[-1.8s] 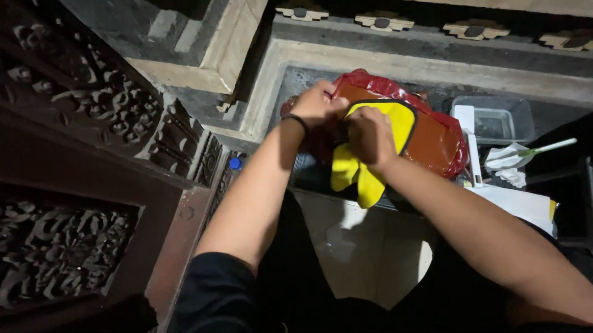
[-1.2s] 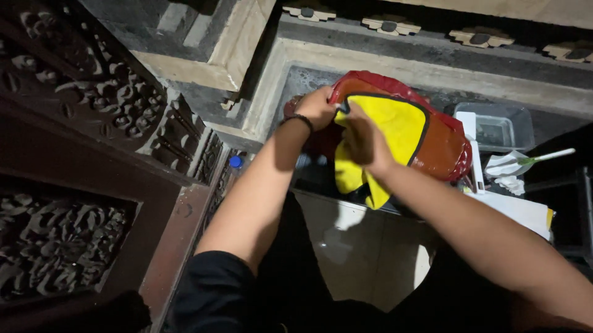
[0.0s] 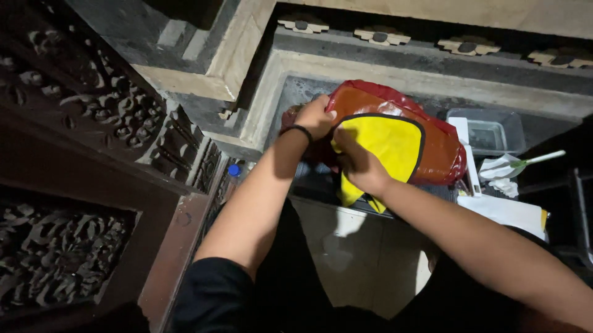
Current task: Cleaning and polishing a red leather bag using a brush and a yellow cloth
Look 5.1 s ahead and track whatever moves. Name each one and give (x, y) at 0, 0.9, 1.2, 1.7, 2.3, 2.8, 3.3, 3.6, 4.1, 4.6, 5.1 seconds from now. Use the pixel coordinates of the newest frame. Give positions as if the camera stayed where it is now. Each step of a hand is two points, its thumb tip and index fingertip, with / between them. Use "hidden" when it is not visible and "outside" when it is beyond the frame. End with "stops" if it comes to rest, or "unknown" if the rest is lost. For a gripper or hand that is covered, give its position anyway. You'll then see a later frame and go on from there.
red leather bag: (389, 125) (374, 134) (376, 127) (367, 134) (371, 135) (361, 135) (356, 132) (366, 137) stops
yellow cloth with grey back: (383, 153) (413, 190) (393, 156) (417, 176) (390, 126) (409, 157) (405, 156) (420, 175) (427, 185) (424, 174) (422, 172)
left hand: (338, 114)/(331, 110) (334, 111)/(328, 110) (341, 107)/(333, 105) (338, 108)/(335, 104) (341, 97)/(329, 102) (340, 106)/(334, 109) stops
right hand: (342, 158)/(335, 133) (418, 155)/(424, 166) (355, 151)/(357, 119) (422, 183)/(415, 152) (352, 113)/(354, 87) (415, 148)/(408, 126) (404, 145)/(404, 125) (443, 169)/(444, 157) (440, 173)/(446, 160) (441, 158)/(446, 145) (436, 163)/(447, 149)

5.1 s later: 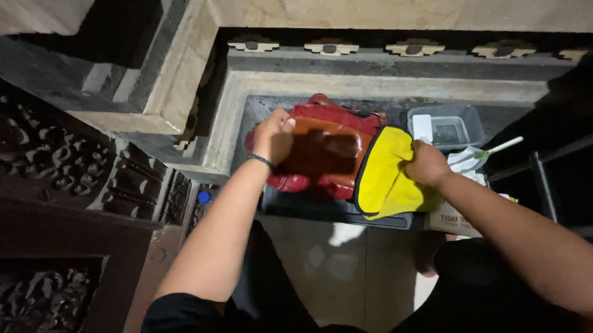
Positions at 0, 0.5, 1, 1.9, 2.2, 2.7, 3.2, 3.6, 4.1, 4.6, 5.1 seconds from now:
red leather bag: (322, 148) (322, 146) (324, 146) (325, 145) (309, 144) (333, 141) (333, 145) stops
yellow cloth with grey back: (389, 176) (395, 169) (394, 173) (392, 177) (360, 168) (318, 157) (342, 154) (325, 155) stops
left hand: (292, 122)/(290, 123) (288, 120)/(284, 121) (293, 120)/(290, 123) (293, 121)/(288, 119) (289, 124)/(291, 118) (290, 110)/(292, 109) (325, 137)/(318, 118) (301, 123)/(291, 118) (292, 125)/(289, 114) (290, 137)/(288, 129) (284, 132)/(276, 130)
right hand: (400, 165)/(410, 150) (409, 150)/(413, 144) (402, 160)/(410, 148) (397, 143)/(401, 133) (352, 145)/(345, 131) (309, 143)/(305, 100) (320, 161)/(311, 135) (350, 157)/(338, 135) (361, 158)/(350, 129) (362, 162)/(351, 131) (363, 161)/(354, 123)

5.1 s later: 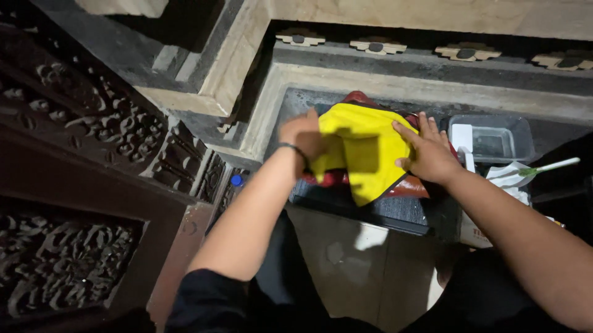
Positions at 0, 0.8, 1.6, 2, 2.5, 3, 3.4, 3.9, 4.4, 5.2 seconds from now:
red leather bag: (369, 145) (366, 145) (371, 147) (368, 147) (368, 147) (370, 149) (370, 150) (369, 150) (363, 151) (357, 135)
yellow cloth with grey back: (361, 150) (363, 143) (368, 140) (367, 142) (368, 141) (369, 135) (367, 134) (370, 134) (373, 138) (391, 174)
left hand: (323, 125)/(315, 123) (327, 152)/(319, 136) (332, 135)/(325, 128) (343, 135)/(328, 98) (339, 120)/(323, 114) (334, 122)/(333, 104) (327, 152)/(319, 128) (337, 120)/(318, 124) (334, 121)/(327, 112) (365, 152)/(361, 139)
right hand: (397, 163)/(393, 124) (395, 163)/(403, 127) (398, 159)/(407, 127) (396, 162)/(402, 128) (395, 162)/(398, 126) (394, 162)/(393, 139) (398, 157)/(396, 133) (401, 155)/(398, 133) (405, 153)/(407, 142) (429, 159)/(445, 146)

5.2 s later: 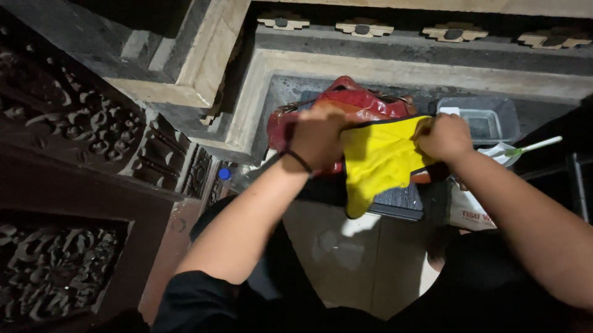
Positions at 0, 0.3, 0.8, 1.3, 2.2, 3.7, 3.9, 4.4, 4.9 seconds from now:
red leather bag: (347, 120) (345, 132) (338, 144) (346, 143) (345, 151) (358, 119) (368, 108) (364, 117) (357, 139)
yellow cloth with grey back: (382, 159) (380, 174) (385, 164) (386, 187) (393, 197) (436, 140) (443, 114) (385, 151) (394, 132)
left hand: (355, 137)/(351, 125) (325, 119)/(319, 99) (331, 139)/(328, 121) (310, 131)/(307, 127) (296, 137)/(277, 119) (334, 94)/(311, 71) (353, 97)/(329, 74) (368, 89)/(326, 34) (348, 70)/(332, 60)
right hand: (419, 142)/(434, 129) (380, 159)/(377, 138) (382, 127)/(398, 91) (371, 178)/(382, 165) (382, 185)/(377, 175) (558, 97)/(498, 73) (532, 33)/(559, 29) (386, 112)/(398, 98) (395, 106)/(427, 80)

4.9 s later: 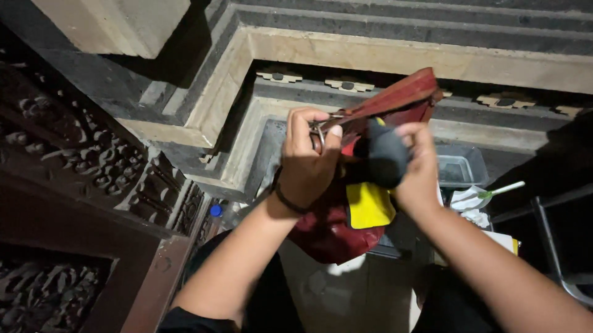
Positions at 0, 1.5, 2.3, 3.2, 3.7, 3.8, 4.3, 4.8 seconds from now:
red leather bag: (345, 185) (349, 178) (351, 187) (344, 168) (341, 178) (339, 180) (333, 178) (353, 164)
yellow cloth with grey back: (377, 178) (377, 203) (391, 189) (399, 191) (389, 192) (389, 191) (390, 195) (405, 192)
left hand: (336, 128)/(323, 119) (327, 117)/(318, 115) (363, 163)/(354, 147) (337, 125)/(336, 136) (345, 150)/(346, 147) (330, 146)/(333, 132) (337, 141)/(333, 142) (360, 146)/(355, 133)
right hand: (377, 156)/(402, 135) (375, 159)/(372, 153) (385, 152)/(387, 141) (405, 161)/(406, 151) (413, 149)/(402, 124) (411, 154)/(403, 125) (404, 160)/(389, 131) (431, 154)/(422, 122)

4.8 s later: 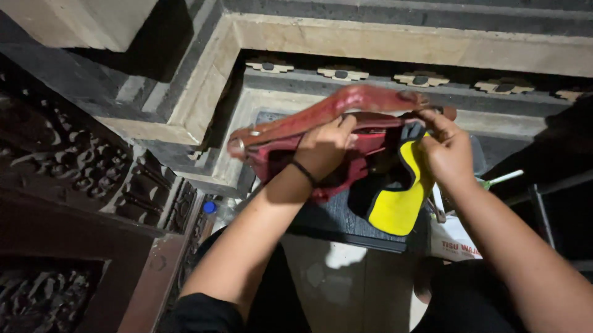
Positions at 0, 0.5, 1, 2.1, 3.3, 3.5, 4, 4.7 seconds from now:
red leather bag: (347, 157) (354, 159) (363, 152) (346, 164) (339, 169) (335, 173) (344, 171) (343, 167)
yellow cloth with grey back: (401, 185) (407, 184) (416, 176) (400, 187) (366, 173) (362, 181) (381, 173) (373, 178)
left hand: (355, 138)/(350, 124) (363, 149)/(351, 145) (366, 151)/(359, 146) (322, 156)/(317, 156) (356, 137)/(361, 140) (352, 137)/(364, 131) (344, 141)/(361, 126) (345, 137)/(360, 120)
right hand: (428, 145)/(418, 112) (427, 133)/(413, 115) (435, 130)/(422, 112) (408, 135)/(399, 128) (357, 137)/(371, 131) (348, 144)/(359, 137) (397, 124)/(401, 122) (353, 151)/(362, 144)

